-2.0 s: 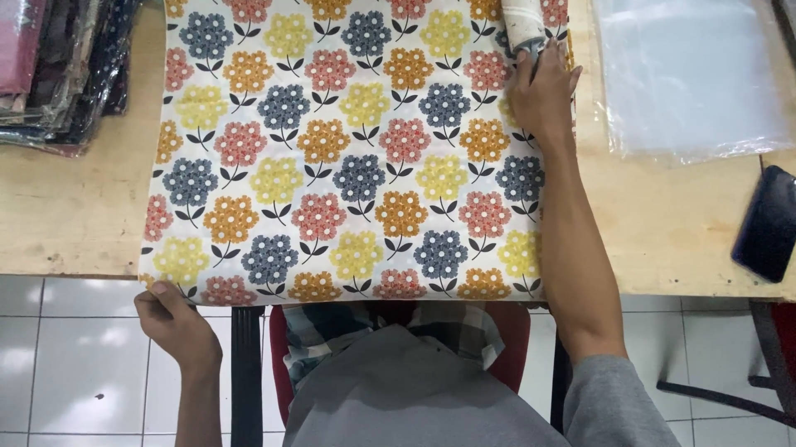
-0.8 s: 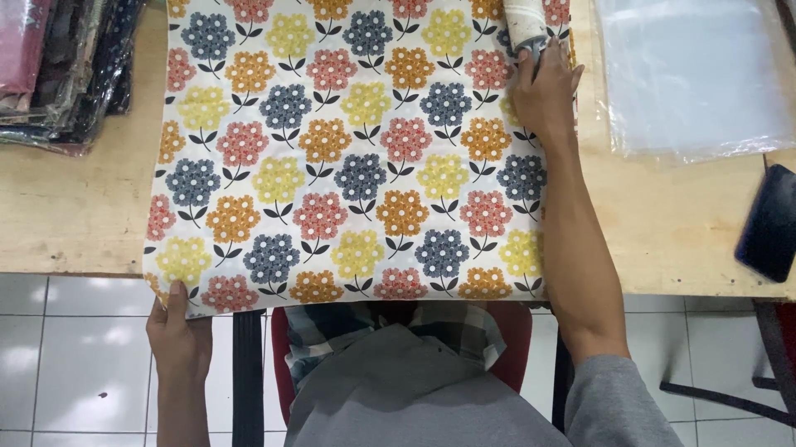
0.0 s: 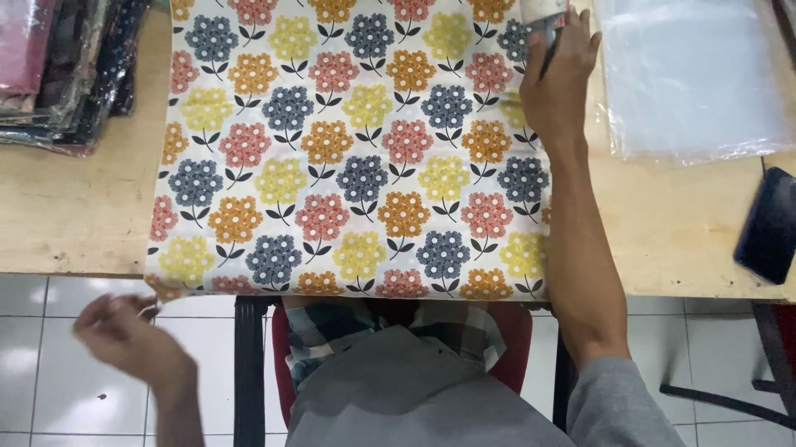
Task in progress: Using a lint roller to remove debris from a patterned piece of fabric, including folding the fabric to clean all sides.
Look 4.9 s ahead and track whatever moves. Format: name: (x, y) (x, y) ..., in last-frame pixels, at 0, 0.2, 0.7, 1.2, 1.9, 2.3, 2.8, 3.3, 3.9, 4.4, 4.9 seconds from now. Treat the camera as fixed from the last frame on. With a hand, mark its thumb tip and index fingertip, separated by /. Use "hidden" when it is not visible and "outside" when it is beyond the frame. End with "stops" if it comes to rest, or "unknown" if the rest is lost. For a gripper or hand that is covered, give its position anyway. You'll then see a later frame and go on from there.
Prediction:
white lint roller with gray handle: (545, 17) (506, 44) (352, 180) (327, 176) (355, 182) (308, 178) (193, 190) (159, 189) (290, 165) (184, 170) (281, 136)
left hand: (121, 305)/(106, 302) (269, 256)/(278, 248) (366, 236)/(379, 227) (332, 223)/(314, 219) (361, 222)/(344, 222) (313, 217)/(302, 226) (206, 224)/(189, 231) (174, 226)/(172, 244) (296, 206)/(283, 210) (196, 206)/(177, 207) (280, 184)/(274, 184)
right hand: (544, 31)/(532, 38) (504, 70)/(482, 77) (384, 231)/(375, 222) (519, 187)/(532, 158) (508, 191)/(522, 162) (510, 190)/(523, 161) (511, 195)/(529, 159) (515, 187)/(533, 155) (506, 159)/(521, 132) stops

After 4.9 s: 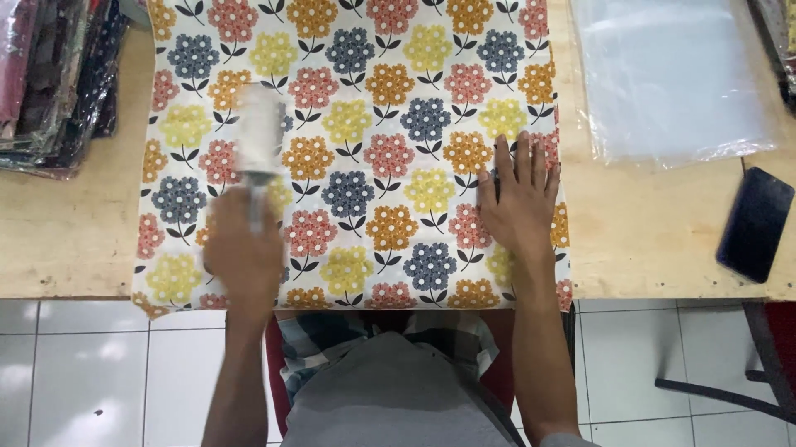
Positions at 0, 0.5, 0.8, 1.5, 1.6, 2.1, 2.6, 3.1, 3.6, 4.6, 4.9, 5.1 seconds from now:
white lint roller with gray handle: (259, 154) (255, 139) (163, 139) (320, 110) (355, 105) (339, 102) (218, 93) (179, 86) (309, 71) (259, 90) (309, 114) (272, 112)
left hand: (259, 202)/(254, 202) (256, 179)/(240, 177) (174, 177)/(160, 183) (316, 147)/(305, 143) (351, 145)/(335, 132) (341, 141)/(326, 135) (225, 127)/(206, 124) (196, 127)/(174, 112) (303, 108)/(293, 89) (259, 130)/(252, 140) (306, 156)/(294, 155) (272, 149)/(252, 143)
right hand: (484, 170)/(499, 141) (482, 169)/(499, 141) (484, 169)/(503, 135) (490, 140)/(511, 115) (487, 112)/(508, 76) (492, 107)/(515, 71) stops

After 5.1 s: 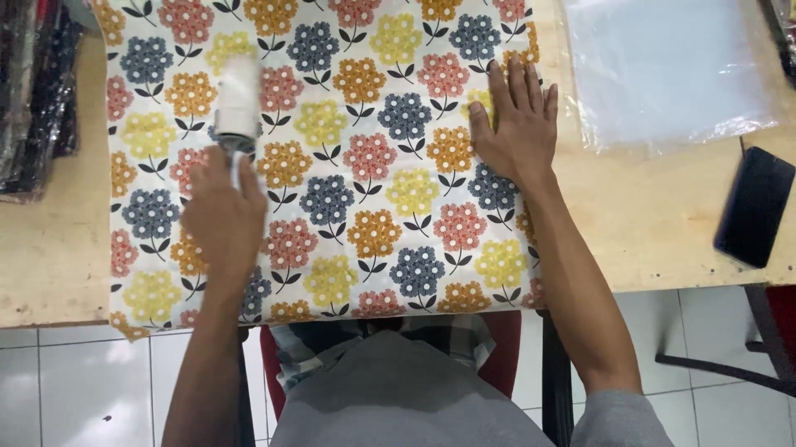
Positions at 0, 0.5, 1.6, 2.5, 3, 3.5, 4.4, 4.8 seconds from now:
white lint roller with gray handle: (238, 119) (126, 127) (207, 128) (303, 153) (232, 154) (83, 193) (230, 212) (105, 241)
left hand: (241, 159)/(220, 154) (141, 163)/(125, 170) (216, 165)/(196, 162) (303, 196)/(291, 195) (240, 198)/(214, 191) (107, 226)/(95, 241) (239, 253)/(223, 262) (127, 273)/(113, 292)

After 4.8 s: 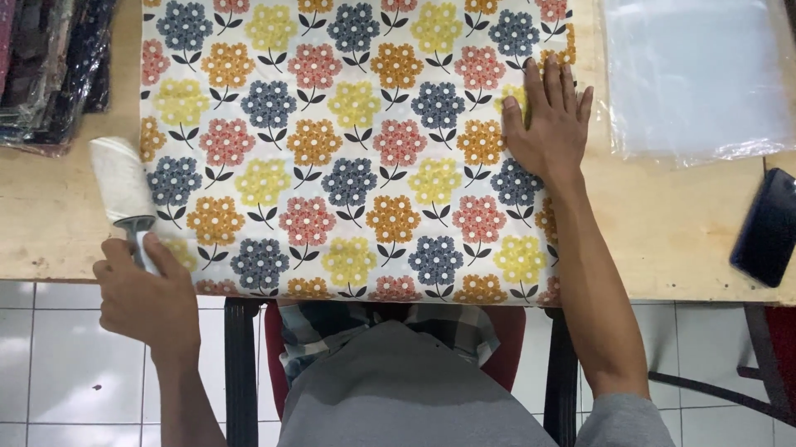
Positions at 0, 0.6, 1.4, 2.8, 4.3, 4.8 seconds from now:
white lint roller with gray handle: (127, 201) (350, 222) (179, 212) (186, 257) (248, 260) (126, 274)
left hand: (146, 236)/(130, 253) (340, 267)/(329, 254) (191, 250)/(179, 265) (195, 299)/(188, 310) (252, 303)/(242, 315) (139, 311)/(130, 327)

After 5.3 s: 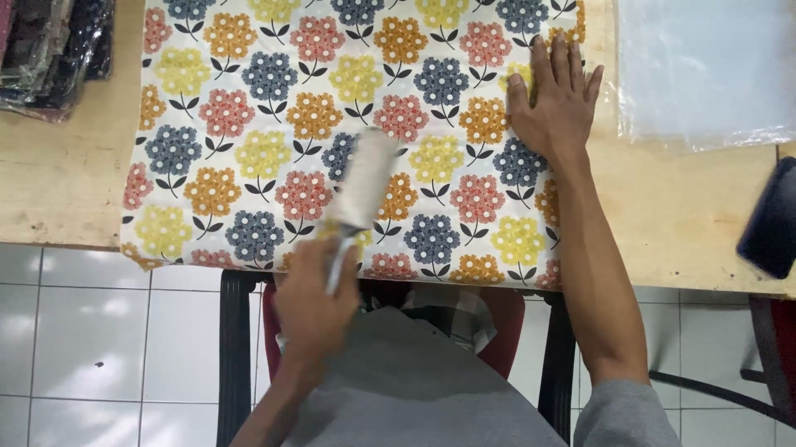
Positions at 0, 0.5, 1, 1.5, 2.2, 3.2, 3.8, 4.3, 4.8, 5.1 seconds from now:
white lint roller with gray handle: (358, 204) (360, 192) (183, 165) (191, 145) (264, 110) (372, 36) (140, 20) outside (590, 122) (694, 129)
left hand: (354, 252)/(340, 245) (350, 237)/(335, 231) (192, 205)/(180, 219) (212, 196)/(200, 202) (264, 150)/(250, 150) (366, 79)/(345, 68) (156, 57)/(119, 49) (250, 46)/(254, 63) (516, 202)/(523, 193) (339, 122)/(346, 103)
right hand: (516, 74)/(539, 36) (516, 74)/(539, 36) (516, 73)/(540, 36) (516, 72)/(539, 33) (514, 73)/(538, 34) (514, 71)/(540, 35) (515, 72)/(539, 34) (500, 85)/(511, 56) (552, 147)/(542, 151) (677, 162)/(688, 175)

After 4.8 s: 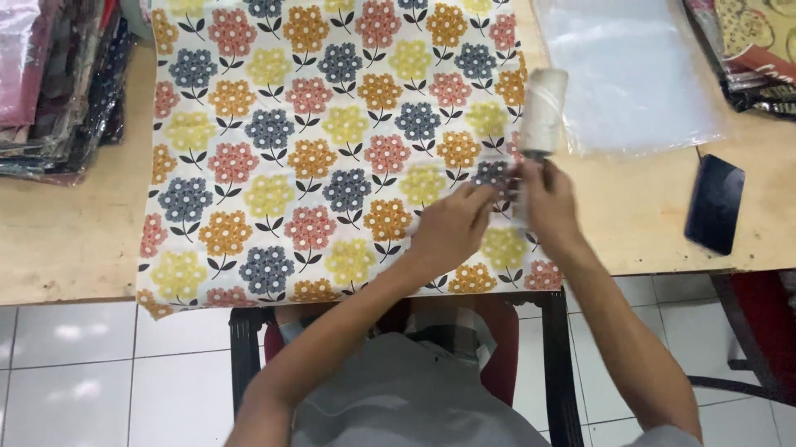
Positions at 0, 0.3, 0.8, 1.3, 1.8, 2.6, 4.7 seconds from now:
white lint roller with gray handle: (540, 139) (623, 139) (617, 146) stops
left hand: (491, 210)/(496, 202) (331, 160)/(335, 144) (265, 113)/(237, 89) (266, 108)/(247, 86) (286, 102)/(270, 76) (394, 69)/(399, 42) unknown
right hand: (513, 162)/(505, 168) (616, 166)/(627, 176) (510, 101)/(524, 102) (501, 73)/(515, 80) (516, 49)/(520, 59) (472, 54)/(498, 28) outside

